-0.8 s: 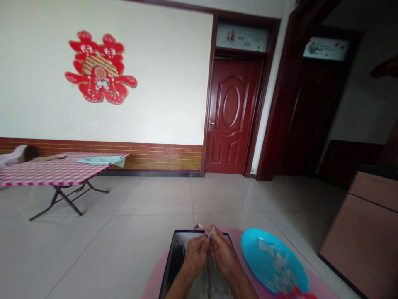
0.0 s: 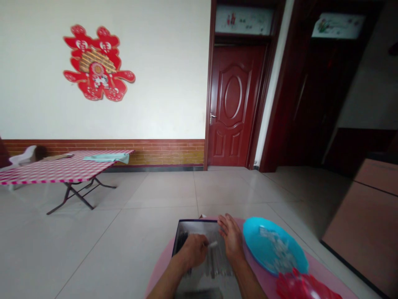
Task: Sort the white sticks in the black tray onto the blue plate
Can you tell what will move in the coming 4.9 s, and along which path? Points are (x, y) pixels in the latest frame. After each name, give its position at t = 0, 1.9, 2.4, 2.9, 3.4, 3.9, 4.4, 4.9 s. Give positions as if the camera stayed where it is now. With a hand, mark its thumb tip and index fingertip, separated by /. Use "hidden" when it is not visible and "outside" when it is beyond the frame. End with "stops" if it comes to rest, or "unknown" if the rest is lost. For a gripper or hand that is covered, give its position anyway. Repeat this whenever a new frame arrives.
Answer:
clear pen barrel: hidden hidden (195, 238) hidden hidden hidden (196, 224) (205, 232)
thin black pen refill: hidden hidden hidden hidden hidden hidden (210, 227) (217, 224)
left hand: (204, 252)/(209, 253) (193, 232)/(195, 228) (198, 224)/(201, 232) (187, 213)/(190, 216) (188, 215)/(190, 213) (191, 216)/(193, 213) (199, 221)/(201, 218) (209, 233)/(214, 231)
right hand: (226, 216)/(224, 214) (204, 239)/(203, 234) (201, 234)/(197, 228) (195, 257)/(194, 252) (200, 247)/(199, 247) (202, 243)/(198, 244) (211, 224)/(208, 226) (222, 217)/(235, 209)

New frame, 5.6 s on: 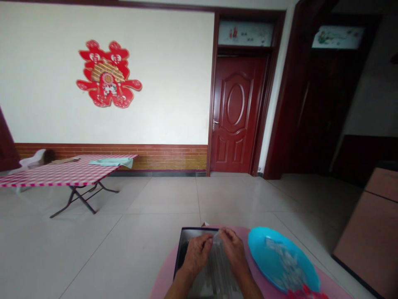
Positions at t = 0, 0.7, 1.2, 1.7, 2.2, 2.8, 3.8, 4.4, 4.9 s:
clear pen barrel: (210, 239) (205, 235) (202, 236) (205, 241) (207, 241) (210, 238) (210, 242) (212, 242) (214, 241)
left hand: (211, 239)/(218, 239) (205, 236)/(209, 228) (205, 237)/(210, 231) (209, 239)/(211, 236) (210, 240)/(213, 235) (211, 239)/(216, 236) (212, 244)/(215, 245) stops
right hand: (221, 230)/(219, 232) (218, 236)/(211, 228) (265, 239)/(256, 236) outside outside (220, 233)/(217, 230) (217, 238)/(213, 238) (218, 238)/(217, 245) (220, 235)/(217, 245)

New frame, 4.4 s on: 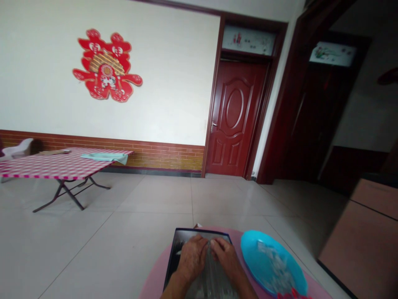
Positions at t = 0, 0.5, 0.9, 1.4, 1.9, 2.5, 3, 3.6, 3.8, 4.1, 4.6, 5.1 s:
clear pen barrel: (206, 243) (207, 243) (207, 247) (207, 244) (207, 246) (207, 246) (207, 245) (196, 229) (194, 233) (200, 232) (202, 240) (204, 240)
left hand: (207, 245)/(210, 249) (205, 244)/(208, 246) (206, 247)/(207, 251) (205, 246)/(207, 251) (205, 247)/(208, 249) (205, 248)/(208, 252) (207, 246)/(211, 246) (201, 232)/(200, 227) (199, 234)/(195, 223) (203, 235)/(201, 227) (202, 243)/(205, 236) (205, 242)/(210, 232)
right hand: (211, 240)/(210, 247) (214, 237)/(210, 247) (211, 241)/(210, 251) (213, 242)/(211, 251) (215, 243)/(212, 250) (213, 242)/(211, 254) (213, 238)/(210, 252) (202, 241)/(197, 262) (200, 250)/(199, 266) (230, 235)/(225, 239) (281, 254)/(275, 259) (240, 232)/(237, 226)

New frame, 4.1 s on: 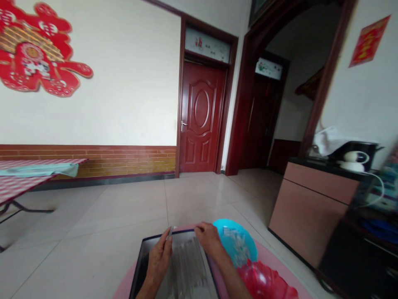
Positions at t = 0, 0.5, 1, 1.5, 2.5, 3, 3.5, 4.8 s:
clear pen barrel: (169, 235) (172, 242) (174, 242) (176, 237) (177, 241) (174, 243) (174, 246) (175, 260)
translucent white pen cap: hidden hidden (207, 221) (184, 232) (183, 233) (179, 237) (178, 241) (184, 238)
left hand: (171, 237)/(171, 229) (172, 246)/(176, 238) (175, 244)/(180, 232) (174, 243)/(180, 230) (177, 247)/(184, 235) (175, 244)/(180, 241) (176, 245)/(178, 252) (182, 245)/(188, 252)
right hand: (199, 229)/(195, 234) (241, 233)/(238, 239) (208, 224)/(205, 219) (185, 236)/(184, 229) (185, 231)/(185, 228) (181, 235)/(179, 231) (181, 236)/(181, 232) (190, 227)/(181, 227)

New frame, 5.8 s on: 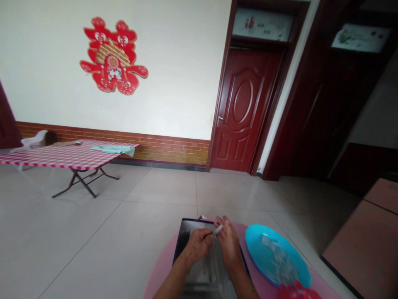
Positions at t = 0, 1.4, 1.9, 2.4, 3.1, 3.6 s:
clear pen barrel: hidden hidden hidden (208, 249) (207, 242) (207, 229)
left hand: (214, 236)/(214, 246) (192, 243)/(194, 243) (191, 241)/(193, 240) (197, 240)/(196, 241) (199, 236)/(201, 238) (210, 237)/(211, 222)
right hand: (230, 220)/(224, 216) (209, 255)/(201, 243) (210, 248)/(207, 239) (213, 243)/(209, 235) (213, 236)/(208, 231) (208, 226)/(207, 223)

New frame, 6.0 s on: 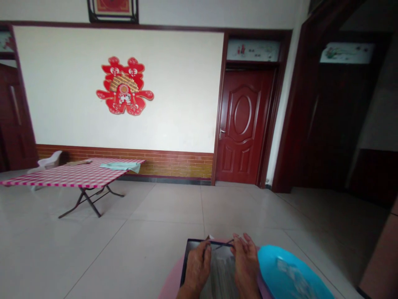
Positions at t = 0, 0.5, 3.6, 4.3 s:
clear pen barrel: (206, 246) (213, 252) (217, 250) (217, 253)
left hand: (208, 246)/(212, 242) (214, 254)/(219, 250) (216, 254)/(221, 246) (215, 256)/(219, 250)

